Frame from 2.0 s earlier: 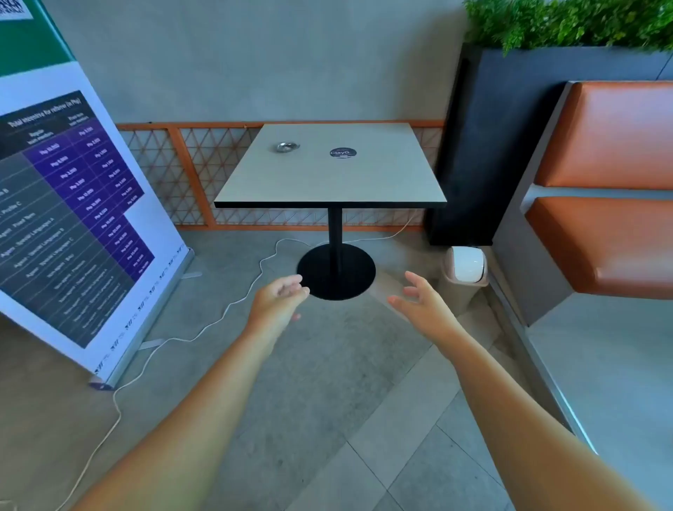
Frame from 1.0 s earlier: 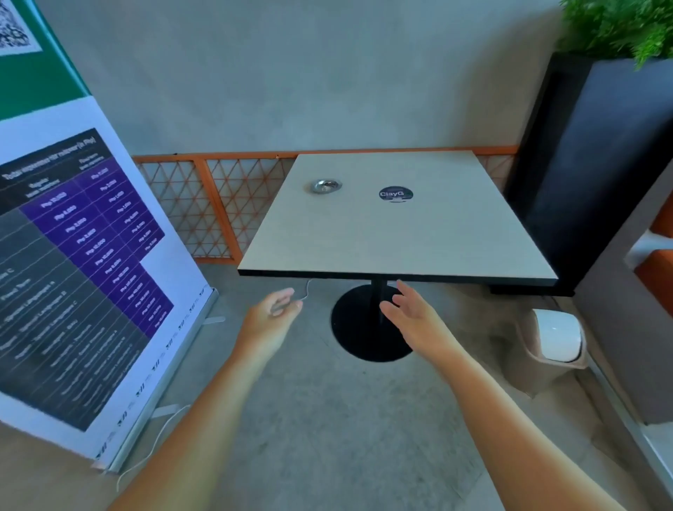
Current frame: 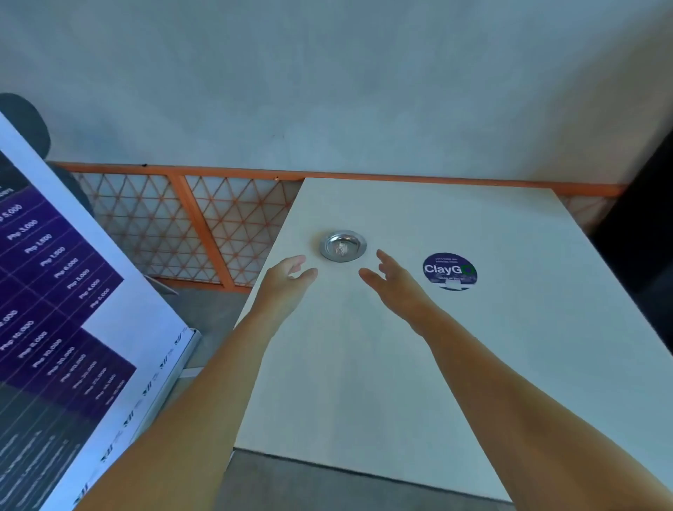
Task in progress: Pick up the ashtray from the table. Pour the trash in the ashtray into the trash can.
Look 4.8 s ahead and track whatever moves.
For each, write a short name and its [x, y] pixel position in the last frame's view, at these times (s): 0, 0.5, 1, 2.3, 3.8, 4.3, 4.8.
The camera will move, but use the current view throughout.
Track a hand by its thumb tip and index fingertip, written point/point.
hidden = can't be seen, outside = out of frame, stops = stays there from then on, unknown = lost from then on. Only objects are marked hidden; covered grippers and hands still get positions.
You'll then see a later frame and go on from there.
round metal ashtray: [343, 247] [343, 247] [343, 245] [403, 246] outside outside outside
small pile of pale crumbs: [342, 250] [342, 250] [342, 248] [399, 247] outside outside outside
left hand: [315, 265]/[305, 252] [329, 234]/[322, 229] [322, 243]/[313, 241] [373, 243]/[384, 229] outside outside outside
right hand: [361, 266]/[376, 247] [354, 244]/[368, 235] [361, 250]/[372, 243] [425, 261]/[429, 246] unknown

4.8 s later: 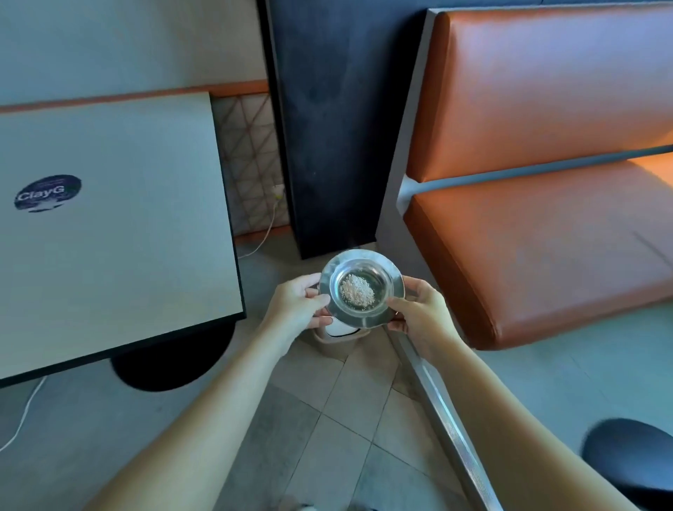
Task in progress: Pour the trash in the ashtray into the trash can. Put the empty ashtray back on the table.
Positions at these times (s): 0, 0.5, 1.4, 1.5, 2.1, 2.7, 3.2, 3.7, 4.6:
round metal ashtray: [362, 288] [368, 287] [350, 326] [348, 328] [347, 319] [344, 316] [340, 330] [342, 321] [344, 321]
white trash can swing lid: [339, 328] [339, 328] [341, 301] [340, 300] [337, 286] [341, 285] [341, 285] [342, 287] [341, 302]
small pile of pale crumbs: [356, 291] [364, 289] [348, 327] [347, 329] [346, 321] [336, 319] hidden hidden hidden
left hand: [326, 298]/[325, 272] [322, 282]/[322, 269] [328, 313]/[318, 285] [326, 312]/[316, 282] [324, 306]/[309, 299] [326, 303]/[313, 301] [327, 302]/[312, 297] [330, 301]/[314, 298] [322, 321]/[324, 317]
right hand: [384, 299]/[388, 281] [388, 298]/[387, 284] [363, 327]/[360, 320] [362, 328]/[359, 322] [360, 319]/[357, 313] [349, 315]/[350, 312] [349, 319]/[342, 320] [353, 314]/[347, 314] [358, 322]/[359, 319]

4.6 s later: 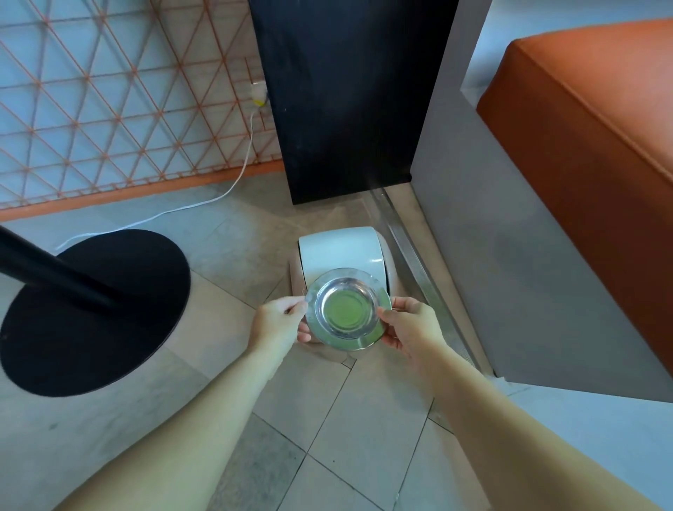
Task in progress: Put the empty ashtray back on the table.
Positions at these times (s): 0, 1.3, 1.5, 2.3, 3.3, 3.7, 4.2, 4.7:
round metal ashtray: [347, 309] hidden hidden hidden hidden outside outside outside

